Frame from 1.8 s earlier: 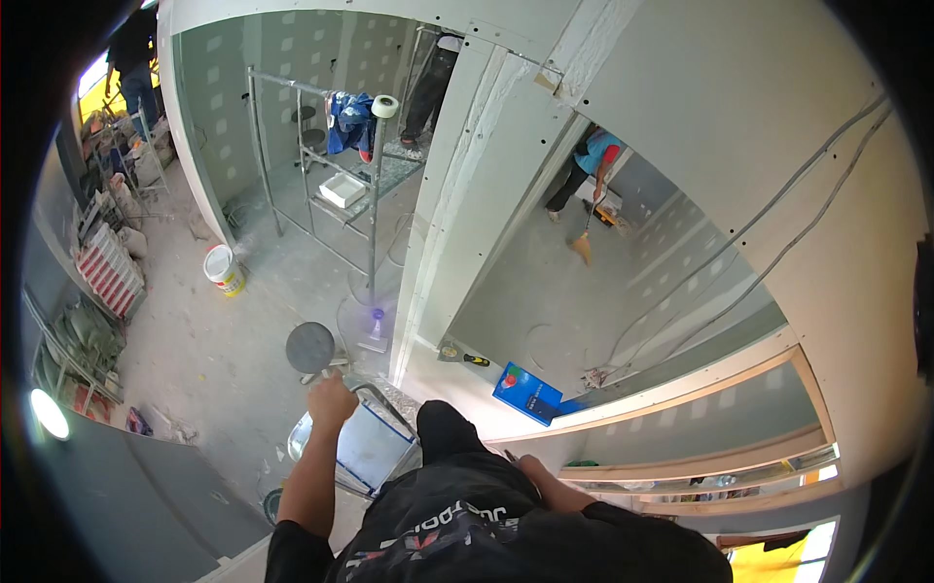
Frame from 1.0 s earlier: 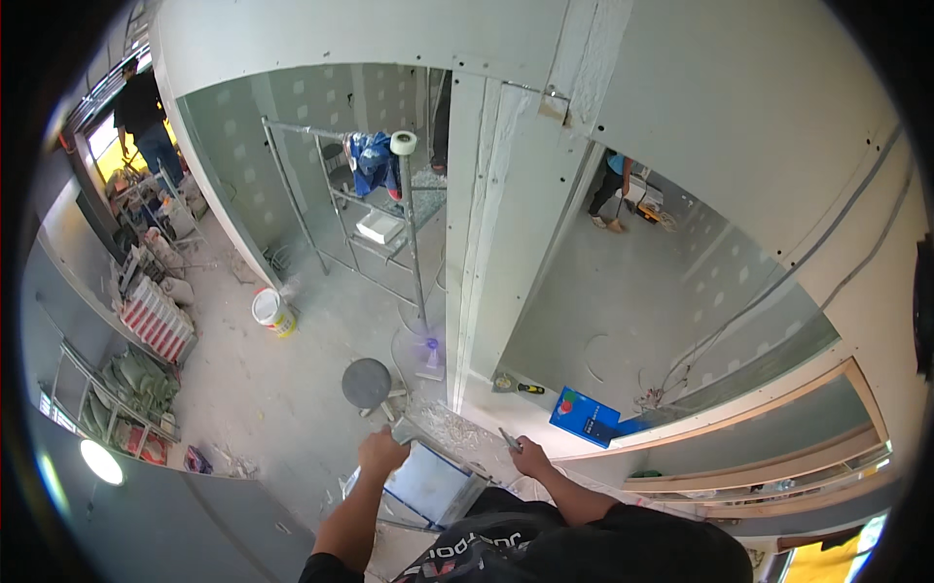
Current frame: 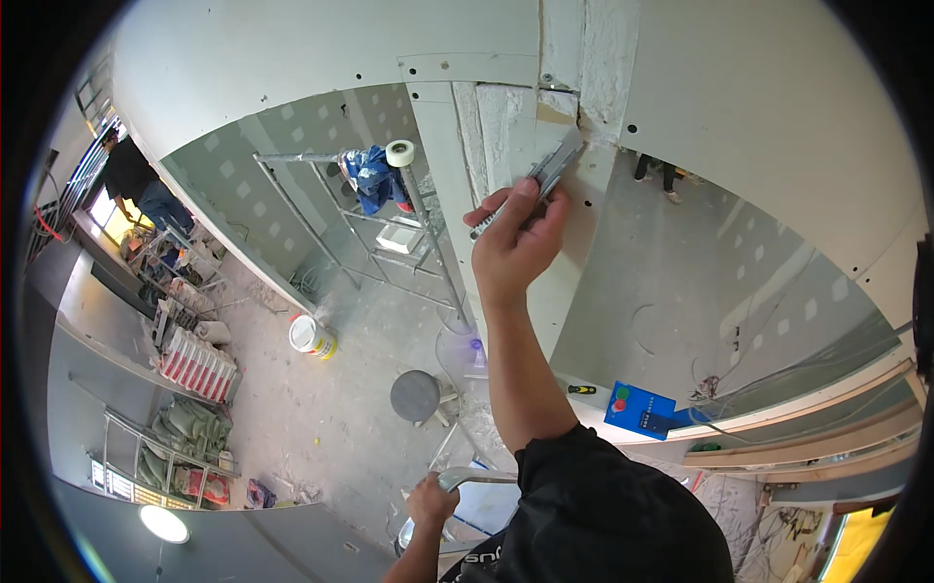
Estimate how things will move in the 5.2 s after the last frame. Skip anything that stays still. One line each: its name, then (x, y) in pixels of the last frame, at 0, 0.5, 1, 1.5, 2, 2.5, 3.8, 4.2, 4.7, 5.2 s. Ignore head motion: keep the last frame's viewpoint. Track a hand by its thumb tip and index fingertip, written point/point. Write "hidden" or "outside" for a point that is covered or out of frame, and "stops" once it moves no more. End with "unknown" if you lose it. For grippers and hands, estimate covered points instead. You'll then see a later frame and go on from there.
silver utility knife: (534, 184) (525, 184) (522, 175) (483, 192) (559, 158) (596, 90) (598, 80) (587, 68) (558, 60) (560, 55)
right hand: (524, 180)/(520, 182) (524, 175)/(508, 182) (515, 166)/(503, 175) (467, 191)/(464, 194) (549, 177)/(554, 166) (614, 93)/(595, 65) (605, 87)/(592, 65) (602, 69)/(588, 49) (571, 55)/(554, 38) (561, 46)/(544, 20)

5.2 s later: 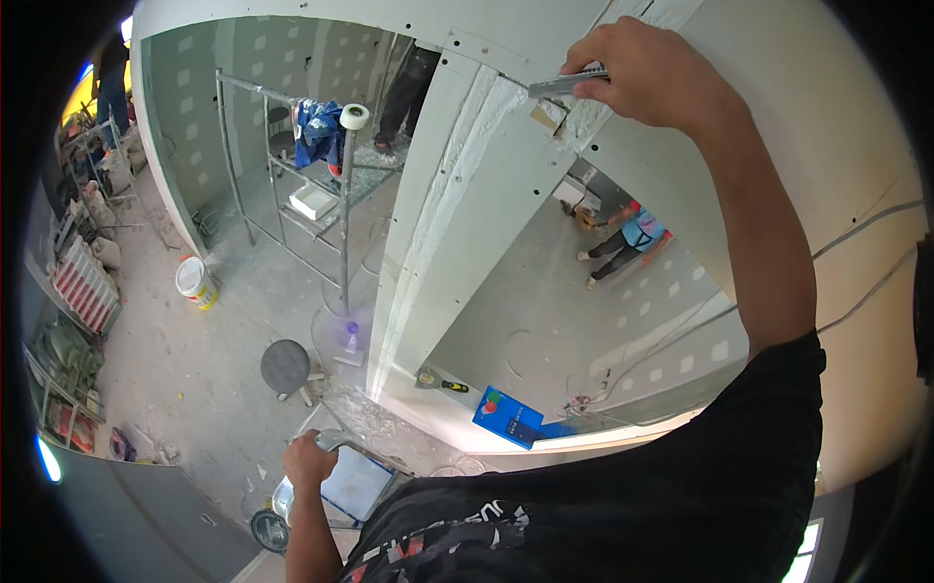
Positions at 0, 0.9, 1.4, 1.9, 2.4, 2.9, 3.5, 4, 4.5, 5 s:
silver utility knife: (574, 83) (594, 145) (590, 144) (593, 149) (594, 139) (589, 136) (591, 143) (599, 137) (593, 125) (587, 126)
right hand: (579, 78)/(575, 56) (600, 156)/(601, 135) (600, 156)/(598, 136) (602, 157)/(598, 138) (604, 150)/(603, 130) (597, 145)/(594, 127) (599, 152)/(597, 133) (610, 146)/(607, 123) (604, 132)/(597, 111) (596, 136)/(592, 116)

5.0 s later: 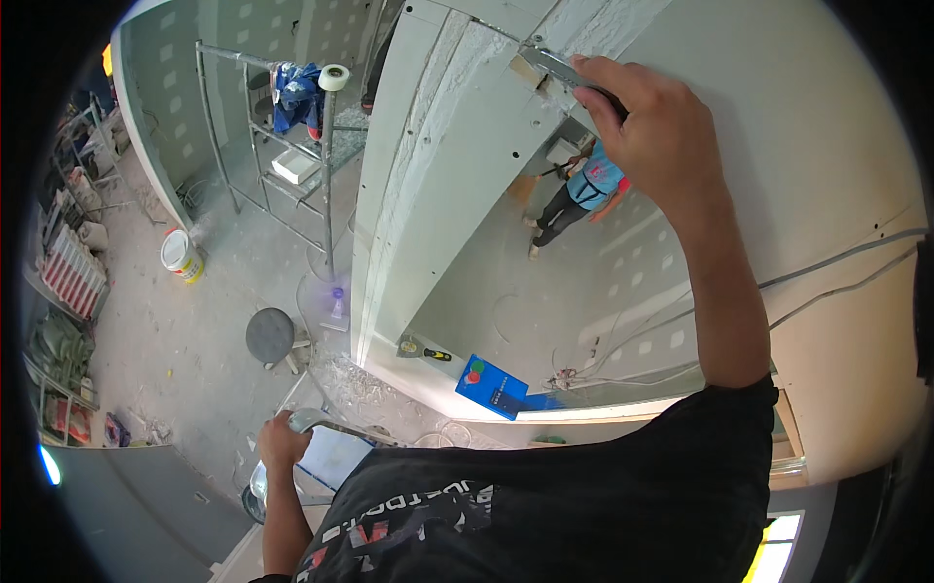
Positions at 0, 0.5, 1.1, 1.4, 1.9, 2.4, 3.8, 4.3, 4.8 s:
silver utility knife: (576, 80) (585, 81) (578, 81) (577, 81) (579, 80) (594, 74) (476, 172) (567, 75) (554, 72)
left hand: (309, 432)/(294, 418) (310, 432)/(294, 416) (312, 433)/(296, 418) (309, 433)/(294, 418) (309, 432)/(294, 416) (311, 433)/(295, 418) (401, 307)/(391, 270) (325, 405)/(308, 398) (321, 401)/(309, 396)
right hand: (587, 92)/(582, 69) (595, 88)/(591, 67) (590, 88)/(584, 64) (589, 89)/(582, 65) (591, 88)/(584, 63) (603, 79)/(600, 51) (478, 199)/(482, 183) (580, 93)/(590, 90) (578, 97)/(576, 95)

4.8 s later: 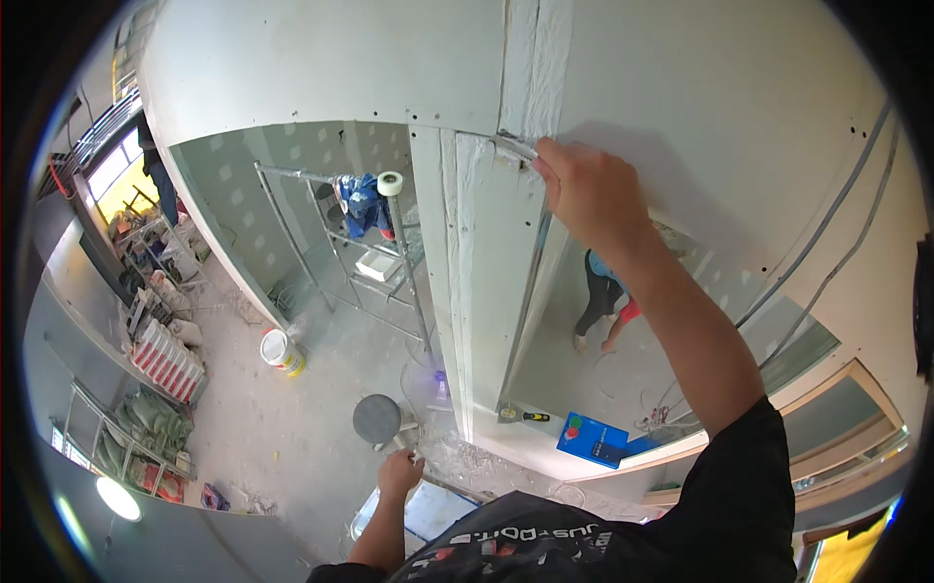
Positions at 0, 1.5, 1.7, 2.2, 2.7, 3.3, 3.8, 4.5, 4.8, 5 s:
right hand: (552, 164)/(551, 163) (538, 166)/(544, 158) (542, 161)/(547, 155) (538, 146)/(544, 142) (537, 150)/(544, 149) (541, 160)/(546, 157) (536, 168)/(543, 165) (534, 154)/(539, 149) (555, 152)/(560, 149) (552, 154)/(559, 151)

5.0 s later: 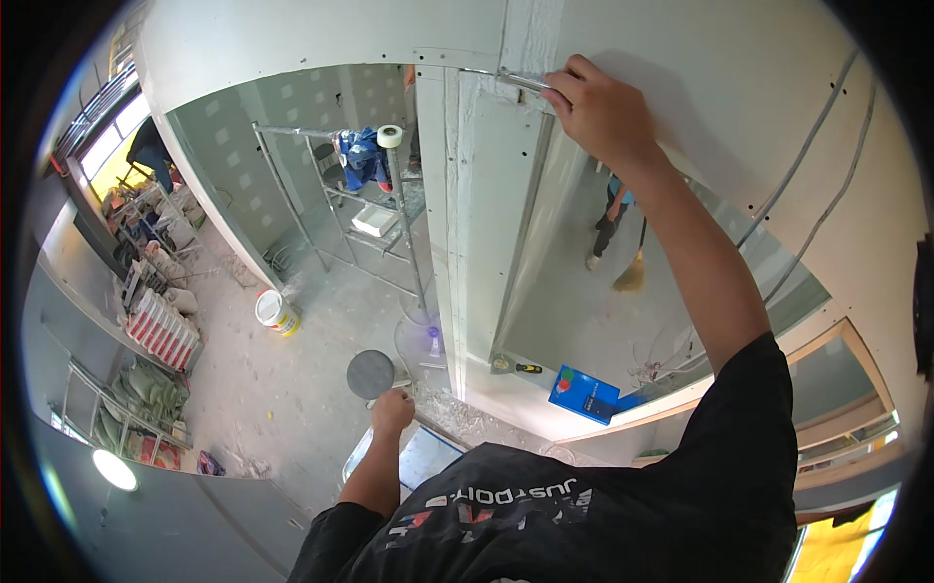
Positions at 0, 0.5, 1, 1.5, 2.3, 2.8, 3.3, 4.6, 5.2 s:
silver utility knife: (531, 85) (523, 83) (525, 96) (545, 86) (547, 96) (553, 97) (546, 100) (533, 87) (522, 80)
right hand: (548, 91)/(555, 90) (538, 97)/(545, 93) (543, 103)/(548, 97) (563, 90)/(568, 87) (563, 104)/(566, 97) (564, 108)/(570, 106) (563, 110)/(570, 105) (550, 98)/(556, 94) (536, 90)/(542, 82)

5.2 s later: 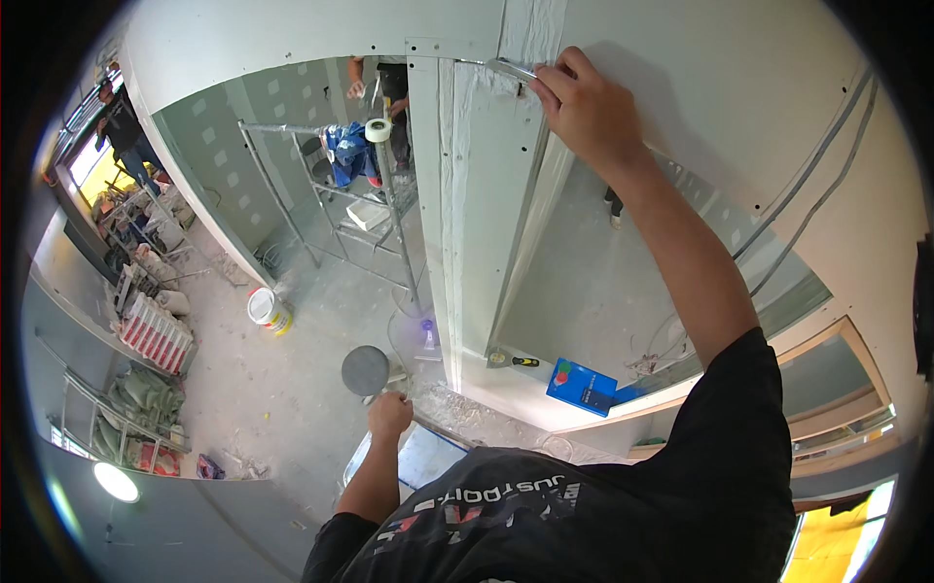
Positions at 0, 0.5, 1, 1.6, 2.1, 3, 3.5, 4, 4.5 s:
silver utility knife: (521, 74) (525, 81) (563, 76) (503, 423) (514, 387) (442, 132) (442, 136) (446, 361) (447, 300)
left hand: (406, 402)/(404, 400) (407, 402)/(405, 400) (406, 400)/(402, 401) (398, 413)/(392, 406) (396, 432)/(372, 411) (391, 435)/(371, 424) stops
right hand: (536, 86)/(542, 77) (539, 90)/(544, 87) (562, 87)/(569, 77) (498, 429)/(497, 425) (502, 374)/(497, 379) (449, 81)/(441, 96) (438, 89)/(434, 105) (440, 337)/(433, 342) (449, 308)/(437, 297)

